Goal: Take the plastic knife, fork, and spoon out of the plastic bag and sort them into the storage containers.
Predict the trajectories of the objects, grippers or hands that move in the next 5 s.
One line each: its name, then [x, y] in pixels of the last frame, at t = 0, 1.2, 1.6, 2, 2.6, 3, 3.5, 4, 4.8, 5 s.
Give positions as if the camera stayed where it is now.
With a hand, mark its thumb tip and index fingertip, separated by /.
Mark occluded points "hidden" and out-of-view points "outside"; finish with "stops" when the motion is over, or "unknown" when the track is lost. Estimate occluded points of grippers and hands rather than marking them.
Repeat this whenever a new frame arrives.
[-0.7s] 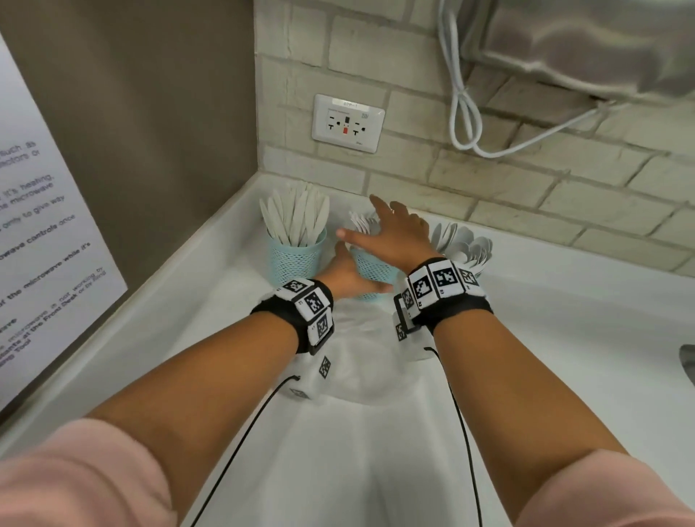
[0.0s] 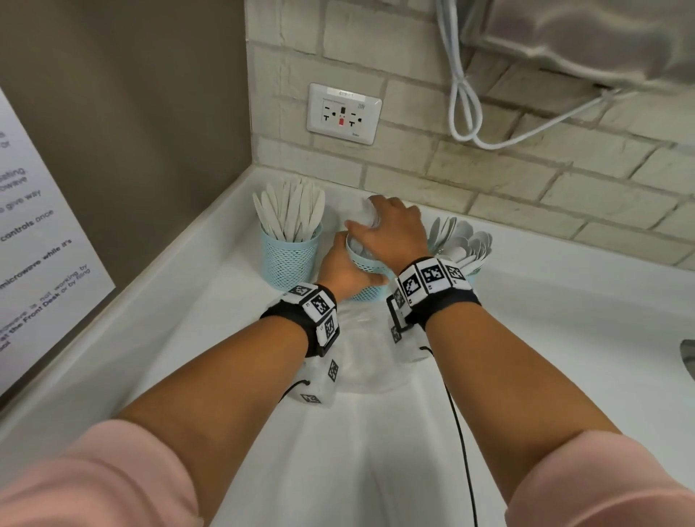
bunch of white plastic spoons: [462, 241] [462, 241] [462, 241] [462, 241] [462, 241] [443, 256] [436, 260] [432, 244] stops
left hand: [387, 280]/[354, 238] [387, 285]/[355, 238] [386, 284]/[355, 238] [385, 285]/[355, 236] [392, 284]/[353, 248] [423, 289]/[397, 282] [448, 295]/[413, 254] [450, 296]/[416, 254] [446, 294]/[415, 256] [444, 294]/[414, 256]
right hand: [348, 222]/[365, 202] [359, 206]/[375, 197] [344, 218]/[350, 205] [348, 216]/[352, 198] [369, 198]/[376, 190] [408, 216]/[433, 209] [410, 224]/[417, 235] [410, 236]/[428, 239] [421, 227]/[421, 226] [419, 221]/[422, 228]

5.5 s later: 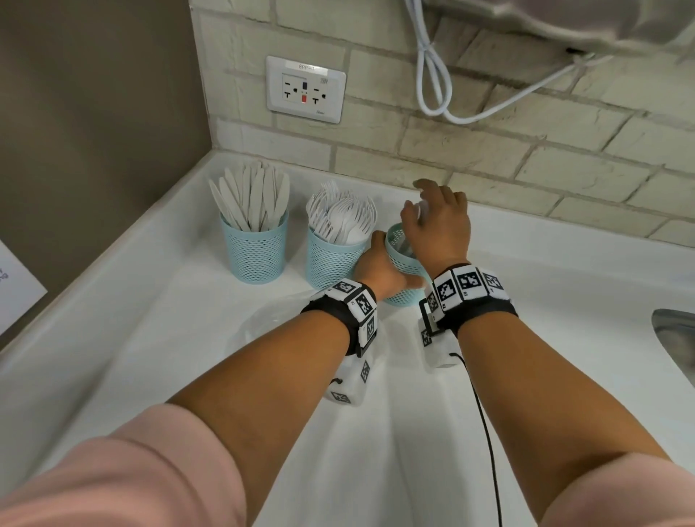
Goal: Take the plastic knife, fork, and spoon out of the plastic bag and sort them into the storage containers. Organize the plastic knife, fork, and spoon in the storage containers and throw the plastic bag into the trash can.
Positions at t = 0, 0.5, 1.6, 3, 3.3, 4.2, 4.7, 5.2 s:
clear plastic bag: [280, 317] [280, 317] [306, 346] hidden hidden hidden hidden [410, 444]
left hand: [423, 280]/[389, 241] [420, 279]/[389, 242] [293, 272]/[252, 277] [326, 245]/[322, 270] [318, 238]/[330, 287] [305, 254]/[305, 261] [320, 265]/[345, 291] [322, 329]/[381, 357]
right hand: [408, 204]/[414, 193] [399, 207]/[406, 204] [333, 281]/[352, 297] [345, 241]/[303, 270] [346, 236]/[310, 285] [319, 241]/[294, 280] [361, 261]/[298, 287] [370, 304]/[366, 355]

